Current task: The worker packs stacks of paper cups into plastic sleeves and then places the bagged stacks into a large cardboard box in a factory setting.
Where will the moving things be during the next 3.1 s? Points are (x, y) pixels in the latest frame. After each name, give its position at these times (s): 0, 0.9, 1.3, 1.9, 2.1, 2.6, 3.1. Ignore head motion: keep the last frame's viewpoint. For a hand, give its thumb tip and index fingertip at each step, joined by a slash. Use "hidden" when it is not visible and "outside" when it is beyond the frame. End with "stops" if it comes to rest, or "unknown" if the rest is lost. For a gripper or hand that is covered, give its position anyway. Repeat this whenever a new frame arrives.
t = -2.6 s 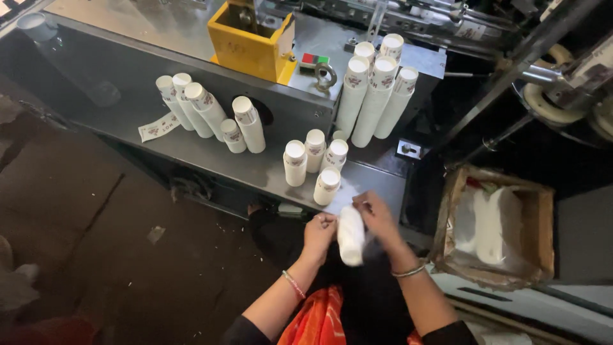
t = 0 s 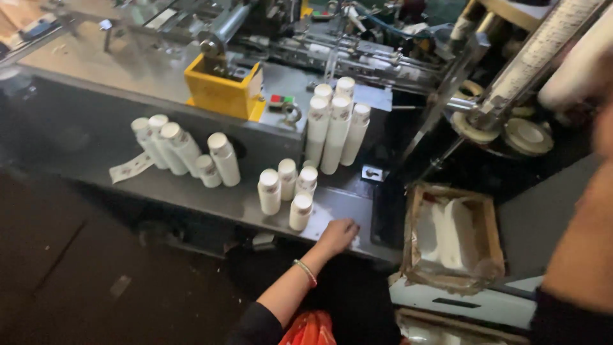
long paper cup stack: hidden (361, 237) (358, 237) (353, 229) (351, 230) (361, 250) hidden
left hand: (357, 225)/(354, 233) (337, 272)/(328, 252) (317, 264)/(314, 257) (320, 250)/(320, 261) (321, 251)/(322, 266) (310, 263)/(307, 271) (327, 262)/(323, 274)

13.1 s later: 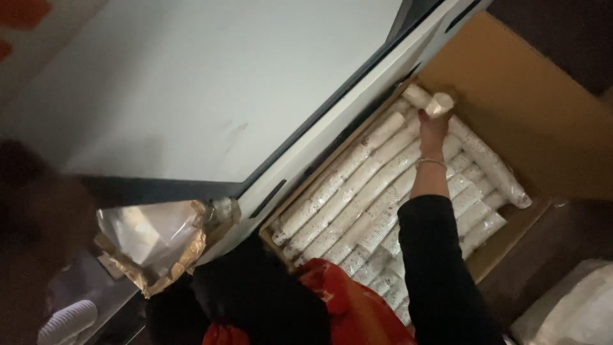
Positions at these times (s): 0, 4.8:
bagged paper cup stack: (439, 105) (482, 169)
right hand: (419, 108)/(440, 96) (440, 183)/(460, 171)

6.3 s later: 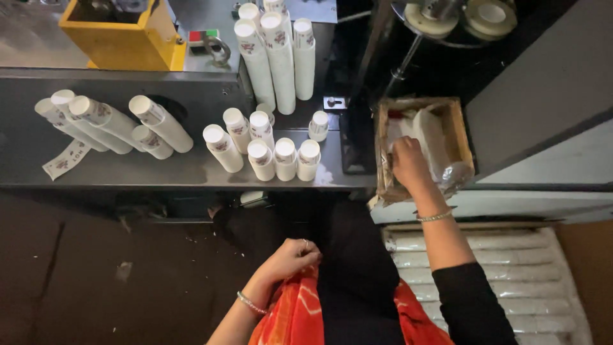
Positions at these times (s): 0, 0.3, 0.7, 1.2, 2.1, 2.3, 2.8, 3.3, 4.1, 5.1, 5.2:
short paper cup stack: (308, 160) (308, 160) (308, 160) (308, 160) (311, 173) (309, 190) (333, 228) (357, 252) hidden hidden hidden
clear plastic sleeve: (412, 153) (370, 200) (356, 235) (366, 229) (344, 153) (329, 160) (335, 232) (357, 244) hidden hidden hidden
left hand: (318, 253)/(318, 257) (323, 205)/(333, 213) (336, 214)/(338, 216) (329, 222)/(331, 230) (298, 181)/(299, 181) (295, 191)/(297, 191) (321, 196)/(321, 186) (348, 213)/(354, 195) (352, 223)/(350, 224) (324, 203)/(327, 204) (308, 200)/(310, 206)
right hand: (400, 157)/(394, 147) (384, 192)/(377, 191) (368, 223)/(361, 224) (351, 208)/(350, 214) (319, 163)/(312, 159) (318, 184)/(315, 175) (338, 178)/(334, 179) (346, 218)/(342, 219) (412, 198)/(416, 202) (354, 220)/(351, 220) (338, 221)/(334, 221)

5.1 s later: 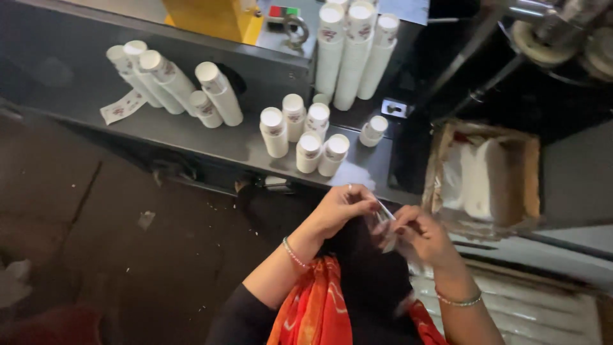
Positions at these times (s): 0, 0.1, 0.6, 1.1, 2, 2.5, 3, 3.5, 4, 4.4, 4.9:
short paper cup stack: (317, 120) (317, 120) (324, 110) (357, 164) (358, 165) (360, 168) (351, 231) (367, 263) hidden hidden hidden
clear plastic sleeve: (388, 235) (376, 238) (335, 242) (349, 230) (369, 235) (373, 168) (352, 240) (368, 263) hidden hidden hidden
clear plastic sleeve: hidden hidden hidden hidden hidden hidden hidden hidden hidden (472, 171) (400, 228)
left hand: (371, 202)/(373, 204) (355, 195)/(354, 201) (336, 205)/(328, 209) (347, 221)/(349, 219) (363, 231)/(355, 231) (345, 167)/(348, 166) (339, 197)/(341, 194) (379, 243)/(382, 231) (381, 226)/(383, 228) (370, 217)/(370, 219) (382, 209)/(388, 213)
right hand: (399, 229)/(395, 229) (380, 224)/(376, 224) (331, 117)/(331, 102) (373, 169)/(380, 154) (367, 217)/(368, 217) (375, 149)/(375, 148) (354, 195)/(355, 192) (397, 219)/(398, 212) (468, 232)/(467, 231) (449, 184)/(449, 175) (408, 231)/(409, 227)

